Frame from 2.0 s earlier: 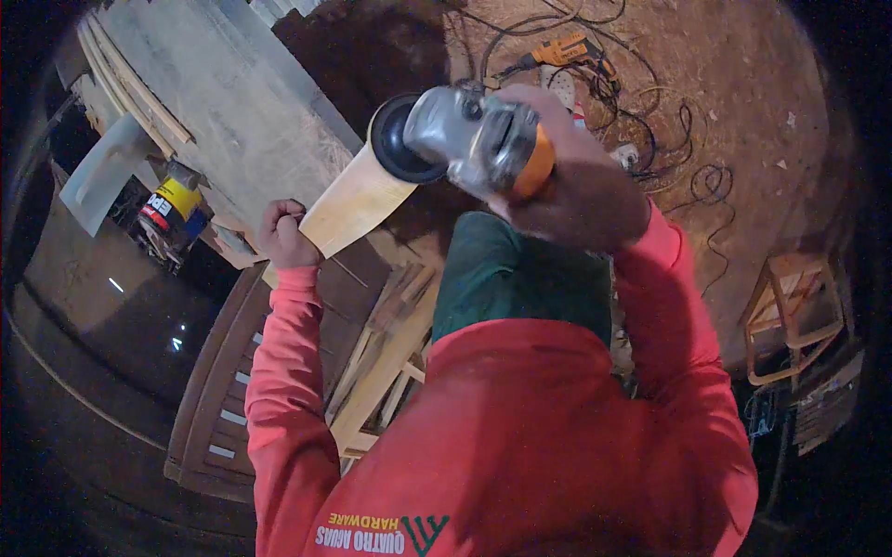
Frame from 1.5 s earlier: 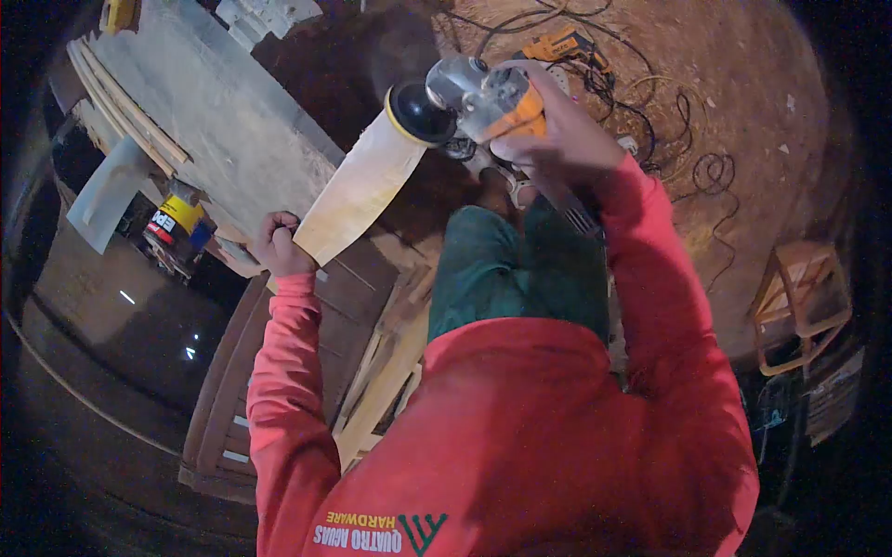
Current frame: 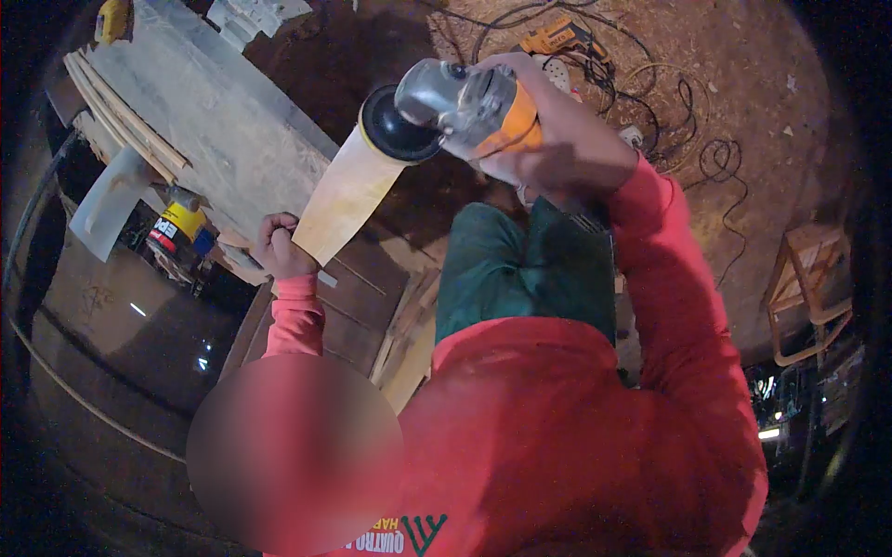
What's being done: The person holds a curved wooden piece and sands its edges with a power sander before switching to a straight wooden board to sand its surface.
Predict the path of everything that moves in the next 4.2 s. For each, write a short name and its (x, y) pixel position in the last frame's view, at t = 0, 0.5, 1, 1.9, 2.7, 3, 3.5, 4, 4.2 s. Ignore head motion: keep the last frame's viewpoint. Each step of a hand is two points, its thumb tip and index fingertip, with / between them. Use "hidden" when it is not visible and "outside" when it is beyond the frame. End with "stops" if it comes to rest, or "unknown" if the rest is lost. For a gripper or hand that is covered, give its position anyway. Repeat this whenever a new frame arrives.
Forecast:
orange and grey power sander: (510, 128) (525, 121) (529, 115) (497, 134) (517, 98) (527, 100) (535, 113) (532, 112) (523, 158)
right hand: (492, 163)/(477, 77) (506, 150)/(497, 70) (516, 141)/(509, 69) (479, 175)/(462, 82) (510, 117)/(490, 60) (516, 124)/(498, 65) (516, 145)/(501, 74) (518, 149)/(498, 77) (505, 205)/(482, 116)

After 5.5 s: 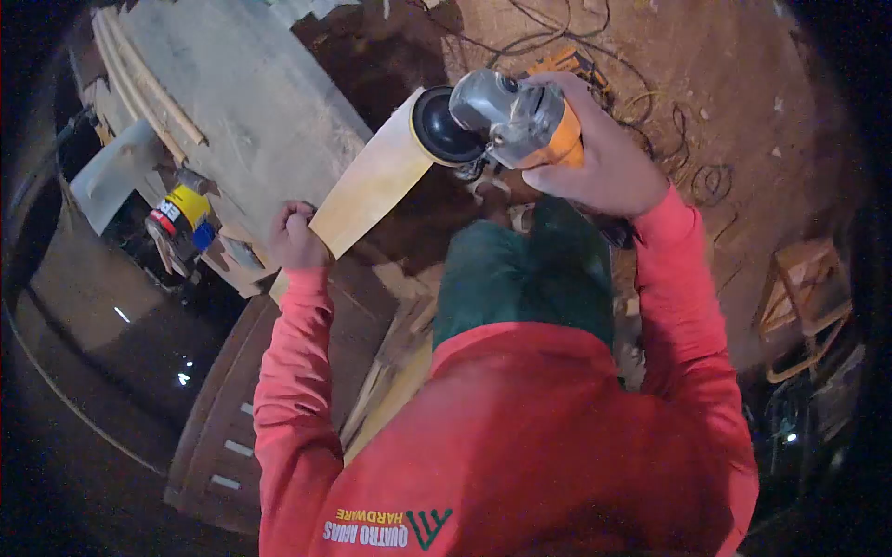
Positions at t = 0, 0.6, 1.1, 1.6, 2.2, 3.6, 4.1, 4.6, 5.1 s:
curved pale wooden piece: (348, 212) (330, 233) (347, 217) (347, 216) (352, 212) stops
orange and grey power sander: (555, 139) (369, 319) (461, 248) (411, 290) (471, 224) (527, 193) (549, 148) (542, 133) (476, 231)
left hand: (295, 215)/(307, 209) (273, 225)/(269, 210) (293, 211)/(300, 199) stops
right hand: (536, 172)/(526, 86) (392, 330)/(356, 275) (443, 268)/(452, 180) (421, 302)/(390, 224) (445, 252)/(457, 150) (493, 230)/(500, 129) (518, 181)/(525, 94) (516, 160)/(517, 75) (475, 252)/(455, 153)

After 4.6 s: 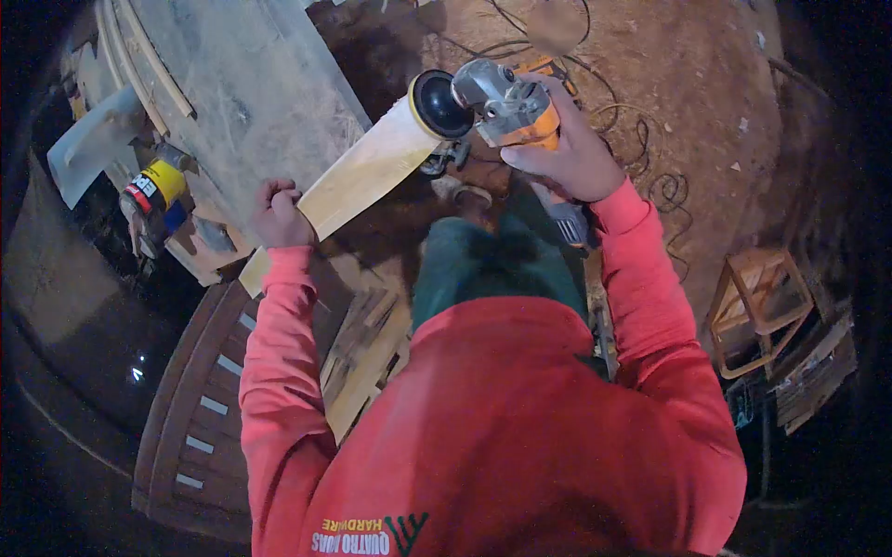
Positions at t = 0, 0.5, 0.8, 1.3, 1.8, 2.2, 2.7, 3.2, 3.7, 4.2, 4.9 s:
curved pale wooden piece: (336, 196) (337, 195) (336, 197) (330, 197) (297, 223) (314, 198) (287, 226) (240, 316) (276, 252) (315, 199) (328, 190)
orange and grey power sander: (532, 135) (477, 213) (518, 166) (441, 242) (300, 308) (325, 290) (310, 287) (233, 379) (304, 347) (567, 291) (436, 295)
left hand: (279, 193)/(288, 183) (281, 193)/(288, 184) (281, 193)/(289, 184) (282, 183)/(288, 173) (248, 272)/(247, 265) (248, 267)/(259, 257) (237, 279)/(254, 258) (208, 341)/(222, 325) (238, 311)/(241, 294) (266, 273)/(237, 271) (272, 182)/(273, 169)
right hand: (509, 156)/(515, 83) (471, 232)/(467, 143) (489, 188)/(501, 102) (435, 262)/(419, 179) (316, 319)/(279, 287) (338, 306)/(307, 267) (322, 298)/(289, 268) (251, 389)/(213, 368) (328, 367)/(291, 334) (519, 283)/(617, 219) (457, 310)/(434, 221)

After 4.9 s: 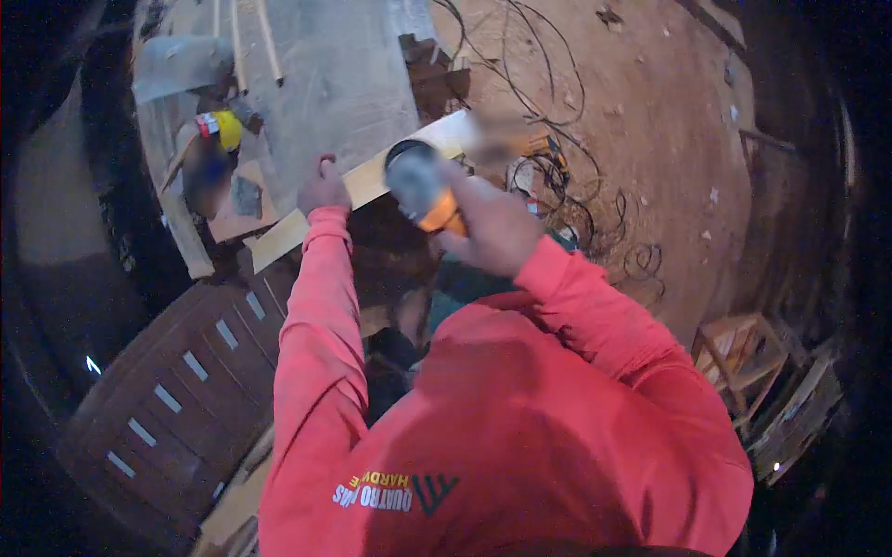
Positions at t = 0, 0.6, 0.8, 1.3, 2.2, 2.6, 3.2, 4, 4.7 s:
curved pale wooden piece: (362, 184) (379, 174) (380, 174) (374, 180) (376, 178) (377, 179) (382, 175) (357, 187) (326, 200)
orange and grey power sander: (440, 212) (498, 182) (523, 165) (483, 184) (521, 164) (547, 152) (532, 152) (622, 204) (599, 223)
left hand: (326, 164)/(327, 157) (328, 167)/(334, 160) (329, 166)/(334, 159) (325, 169)/(331, 162) (325, 171)/(333, 164) (326, 170)/(333, 164) (328, 167)/(335, 162) (387, 199)/(359, 178) (376, 180)/(347, 159)
right hand: (452, 230)/(449, 160) (490, 198)/(504, 137) (504, 182)/(523, 129) (487, 206)/(492, 139) (512, 182)/(514, 130) (535, 157)/(541, 122) (526, 150)/(528, 126) (611, 197)/(628, 184) (585, 210)/(602, 184)

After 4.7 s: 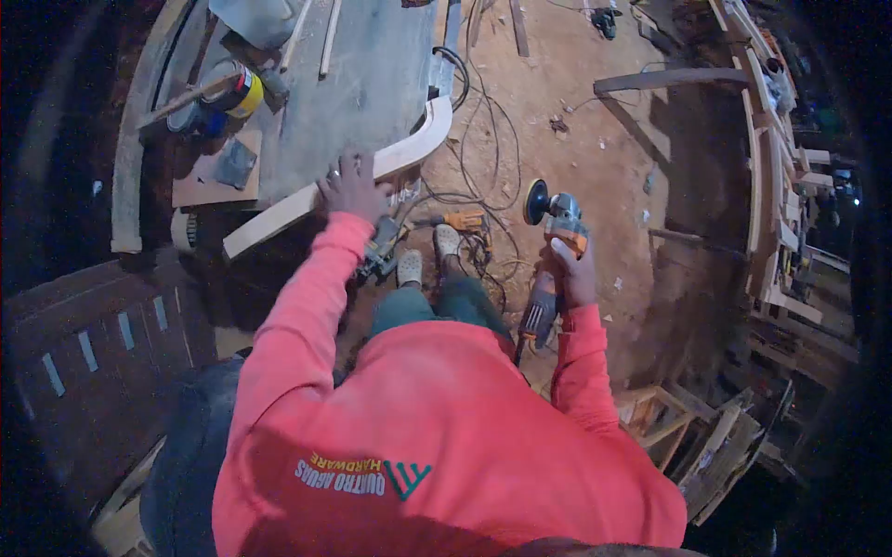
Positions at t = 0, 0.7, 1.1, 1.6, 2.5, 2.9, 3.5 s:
curved pale wooden piece: (357, 177) (374, 156) (368, 154) (369, 162) (299, 260) (303, 307) (310, 299)
orange and grey power sander: (560, 253) (569, 161) (531, 157) (504, 154) (384, 131) (363, 151) (364, 109)
left hand: (385, 187)/(372, 158) (561, 222)/(544, 242) (421, 186)/(402, 154) (364, 194)/(360, 155) (339, 268)/(319, 271) (333, 299)/(322, 300) (339, 304)/(326, 315)
right hand: (554, 240)/(563, 228) (577, 148)/(566, 139) (535, 136)/(516, 150) (501, 134)/(488, 150) (392, 140)/(385, 149) (401, 182)/(391, 193) (370, 162)/(377, 158)

